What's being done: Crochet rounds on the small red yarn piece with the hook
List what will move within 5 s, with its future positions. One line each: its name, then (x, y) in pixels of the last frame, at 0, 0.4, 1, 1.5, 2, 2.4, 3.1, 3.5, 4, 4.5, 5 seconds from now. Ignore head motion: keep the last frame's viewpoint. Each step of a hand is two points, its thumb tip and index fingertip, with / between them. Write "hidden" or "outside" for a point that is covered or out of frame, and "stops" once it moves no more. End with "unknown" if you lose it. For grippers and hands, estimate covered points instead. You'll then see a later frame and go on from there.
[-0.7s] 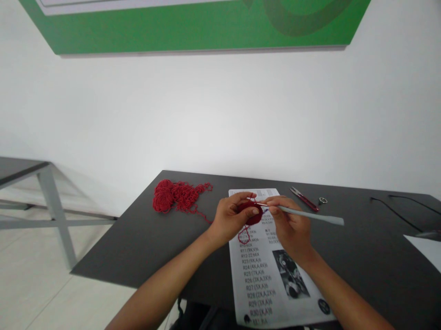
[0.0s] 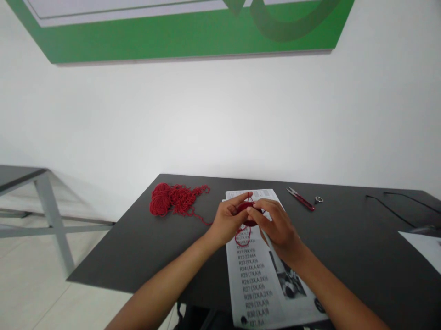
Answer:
small red crochet piece: (247, 212) (244, 208) (238, 203) (246, 212) (243, 216) (238, 211) (248, 217) stops
grey crochet hook: (265, 237) (278, 225) (276, 226) (282, 213) (277, 225) (278, 224) (279, 203) (286, 212) (291, 210) (289, 221) (276, 234)
left hand: (256, 209)/(253, 194) (247, 206)/(247, 189) (239, 196)/(238, 184) (247, 205)/(246, 192) (248, 203)/(248, 194) (242, 200)/(242, 189) (254, 211)/(251, 197) stops
right hand: (254, 218)/(246, 211) (255, 210)/(251, 209) (255, 212)/(250, 208) (258, 204)/(252, 205) (253, 213)/(247, 209) (256, 213)/(253, 213) (271, 198)/(266, 201) (262, 205)/(257, 202) (263, 204)/(260, 205) (260, 211)/(256, 210) (255, 214)/(248, 211)

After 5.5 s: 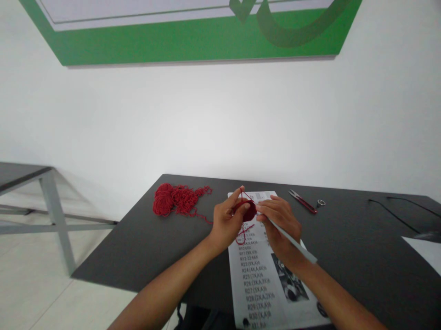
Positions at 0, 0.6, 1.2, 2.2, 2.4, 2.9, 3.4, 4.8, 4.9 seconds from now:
small red crochet piece: (248, 210) (251, 215) (243, 206) (250, 215) (251, 217) (244, 215) (238, 213) (253, 217) (253, 217)
grey crochet hook: (284, 233) (271, 241) (279, 223) (274, 235) (279, 237) (289, 225) (284, 220) (282, 213) (281, 213)
left hand: (248, 204)/(244, 188) (255, 205)/(250, 193) (243, 202)/(243, 187) (251, 209)/(252, 196) (254, 208)/(253, 197) (249, 209)/(248, 194) (239, 204)/(246, 196) (248, 203)/(251, 194) (247, 203)/(250, 193)
right hand: (259, 215)/(253, 210) (256, 217)/(247, 211) (257, 210)/(255, 210) (256, 213)/(251, 212) (258, 214)/(253, 213) (265, 214)/(255, 213) (271, 213)/(262, 217) (264, 204)/(262, 204) (264, 205)/(262, 203)

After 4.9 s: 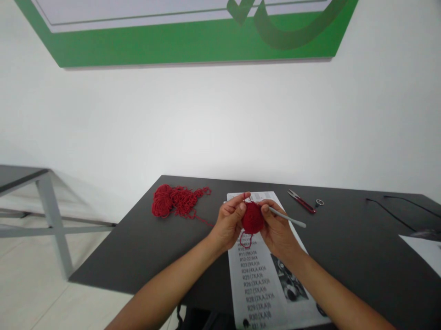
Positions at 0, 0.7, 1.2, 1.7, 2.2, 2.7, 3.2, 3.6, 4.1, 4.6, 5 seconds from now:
small red crochet piece: (252, 218) (256, 221) (253, 219) (251, 213) (247, 209) (241, 204) (247, 209) (250, 215) (250, 214) (246, 217) (240, 213)
grey crochet hook: (280, 214) (294, 207) (299, 223) (274, 236) (284, 228) (273, 229) (280, 207) (283, 211) (275, 239) (280, 224) (281, 226)
left hand: (247, 204)/(249, 194) (254, 213)/(255, 199) (254, 213)/(255, 200) (254, 210)/(253, 196) (251, 210)/(253, 196) (245, 202)/(249, 193) (248, 203)/(249, 197) (254, 209)/(254, 198) (255, 209)/(252, 196) (249, 205)/(248, 198) (242, 201)/(244, 196)
right hand: (263, 205)/(261, 204) (272, 203)/(265, 206) (265, 214)/(261, 215) (259, 218)/(251, 211) (257, 212)/(254, 212) (253, 215)/(249, 204) (270, 197)/(265, 205) (266, 204)/(261, 206) (256, 215)/(249, 211) (256, 215)/(256, 216) (260, 217)/(259, 217)

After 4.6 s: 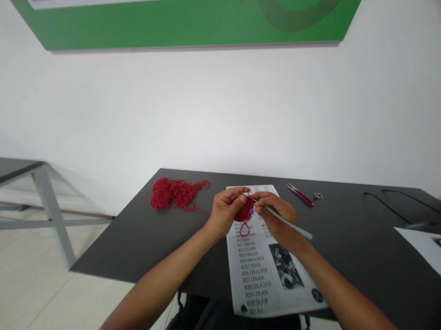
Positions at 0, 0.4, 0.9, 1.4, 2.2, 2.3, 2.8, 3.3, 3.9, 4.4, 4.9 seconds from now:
small red crochet piece: (245, 209) (239, 206) (238, 208) (250, 209) (253, 210) (255, 211) (252, 216) (251, 214) (250, 209) (244, 202) (239, 196)
grey crochet hook: (279, 216) (280, 218) (279, 208) (282, 217) (282, 208) (286, 204) (299, 204) (290, 217) (266, 231) (279, 217) (271, 220)
left hand: (248, 197)/(247, 190) (241, 194)/(243, 188) (239, 195)/(244, 194) (253, 201)/(251, 191) (250, 201)/(251, 188) (252, 203)/(252, 189) (253, 204)/(252, 193) (255, 209)/(257, 197) (251, 200)/(251, 189) (248, 201)/(248, 187) (242, 195)/(247, 184)
right hand: (255, 207)/(255, 209) (259, 209)/(258, 209) (270, 201)/(265, 206) (257, 202)/(255, 202) (263, 200)/(261, 197) (269, 197)/(263, 197) (272, 201)/(265, 204) (260, 209)/(256, 211) (256, 210)/(248, 206) (256, 204)/(254, 202) (253, 209)/(250, 208)

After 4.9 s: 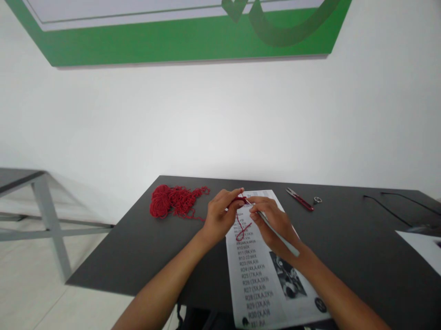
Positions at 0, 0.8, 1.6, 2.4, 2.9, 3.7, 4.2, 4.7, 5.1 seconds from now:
small red crochet piece: (238, 203) (249, 213) (246, 214) (240, 216) (235, 216) (248, 218) stops
grey crochet hook: (271, 226) hidden (268, 242) (283, 226) (282, 218) (287, 207) (290, 212) (290, 209) (290, 208)
left hand: (242, 202)/(245, 190) (250, 209)/(251, 198) (248, 205)/(248, 194) (244, 207)/(246, 193) (236, 206)/(243, 198) (254, 211)/(251, 200) stops

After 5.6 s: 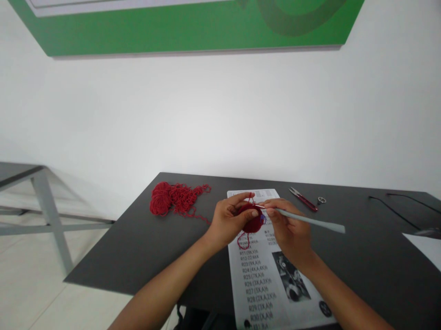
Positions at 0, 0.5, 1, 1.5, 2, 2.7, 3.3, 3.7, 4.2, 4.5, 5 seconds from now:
small red crochet piece: (252, 219) (248, 214) (253, 215) (245, 207) (246, 210) (252, 216) (243, 220) (240, 217) (238, 215) (247, 218) (251, 217)
grey crochet hook: (300, 217) (286, 237) (269, 241) (281, 222) (286, 207) (279, 244) (288, 228) (290, 227) (284, 218) (284, 214) (288, 219)
left hand: (260, 213)/(255, 196) (254, 212)/(255, 195) (259, 207)/(254, 194) (244, 200)/(246, 189) (248, 201)/(243, 185) (254, 206)/(253, 192) (254, 214)/(250, 187) (247, 211)/(248, 186) (239, 205)/(250, 194) (258, 214)/(254, 191) (260, 211)/(250, 187)
right hand: (267, 208)/(262, 209) (258, 217)/(251, 213) (258, 217)/(249, 210) (258, 210)/(254, 207) (275, 197)/(268, 203) (257, 218)/(251, 209) (260, 218)/(254, 218) (268, 217)/(261, 218) (275, 207)/(268, 216) (272, 202)/(267, 208) (260, 207)/(259, 205)

